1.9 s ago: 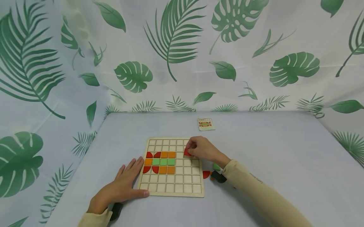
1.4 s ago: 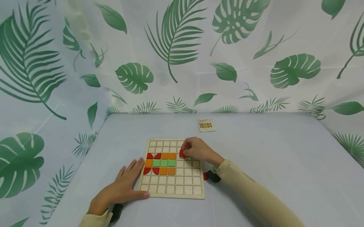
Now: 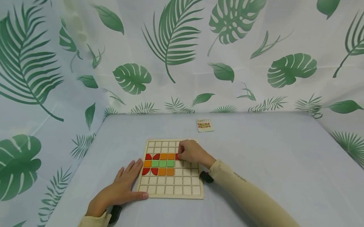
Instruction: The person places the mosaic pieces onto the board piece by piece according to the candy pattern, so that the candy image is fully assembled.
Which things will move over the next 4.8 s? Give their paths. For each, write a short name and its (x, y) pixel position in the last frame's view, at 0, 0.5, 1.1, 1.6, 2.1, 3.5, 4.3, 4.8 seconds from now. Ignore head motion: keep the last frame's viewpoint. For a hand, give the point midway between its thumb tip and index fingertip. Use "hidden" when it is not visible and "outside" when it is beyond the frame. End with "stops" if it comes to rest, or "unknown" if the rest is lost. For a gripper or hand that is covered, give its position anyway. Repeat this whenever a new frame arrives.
green square tile: (216, 168) (216, 168) (216, 168) (216, 168) (215, 167) (207, 163) (190, 163) (181, 163)
right hand: (186, 155) (185, 153) (197, 151) (211, 154) (221, 166) (214, 161) (197, 161) (190, 160)

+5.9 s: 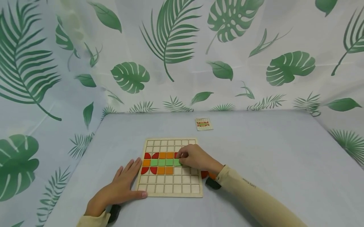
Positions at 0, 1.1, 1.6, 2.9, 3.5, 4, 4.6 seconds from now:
red quarter-circle tile: (204, 174) (204, 174) (204, 174) (193, 169) (184, 166) (179, 167) (176, 170)
right hand: (184, 160) (203, 163) (210, 174) (201, 166) (192, 164) (188, 165) (185, 167)

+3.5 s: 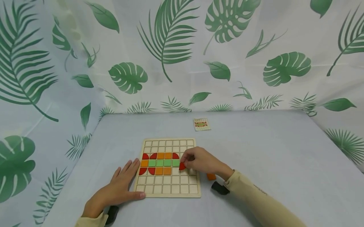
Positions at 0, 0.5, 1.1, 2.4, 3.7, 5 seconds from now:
red quarter-circle tile: (183, 166) (178, 168) (174, 170) stops
red quarter-circle tile: (231, 176) (231, 176) (231, 176) (231, 176) (231, 173) (211, 159)
right hand: (190, 164) (186, 165) (183, 167) (207, 159) (235, 173) (216, 158)

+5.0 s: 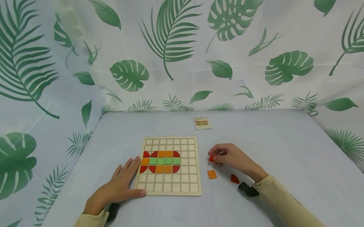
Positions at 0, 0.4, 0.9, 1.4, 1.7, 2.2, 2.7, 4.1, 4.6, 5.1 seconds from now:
red quarter-circle tile: (212, 158) (205, 156) (193, 153) (187, 152) (185, 152) stops
right hand: (217, 157) (210, 157) (200, 154) (194, 150) (192, 150) (191, 152) (191, 153) (211, 158) (217, 172) (218, 173)

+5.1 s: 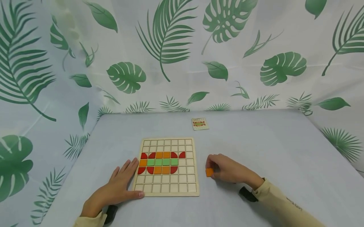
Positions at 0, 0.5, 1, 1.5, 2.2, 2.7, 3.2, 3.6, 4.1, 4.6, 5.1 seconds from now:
orange square tile: (209, 172) (204, 164) (195, 160) (186, 161) (182, 161) stops
right hand: (215, 173) (209, 162) (203, 159) (195, 160) (190, 160) (189, 159) (189, 159) (190, 160) (193, 158) (208, 159) (230, 169)

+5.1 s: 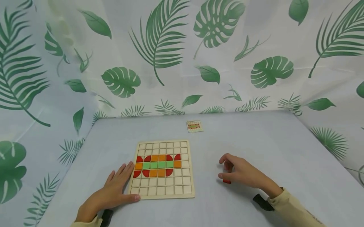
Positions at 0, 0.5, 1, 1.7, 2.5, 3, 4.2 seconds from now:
red quarter-circle tile: (227, 181) (226, 178) (225, 173) (210, 172) (190, 167) (180, 169) (177, 171)
right hand: (224, 169) (229, 180) (229, 177) (216, 170) (198, 165) (189, 166) (185, 169)

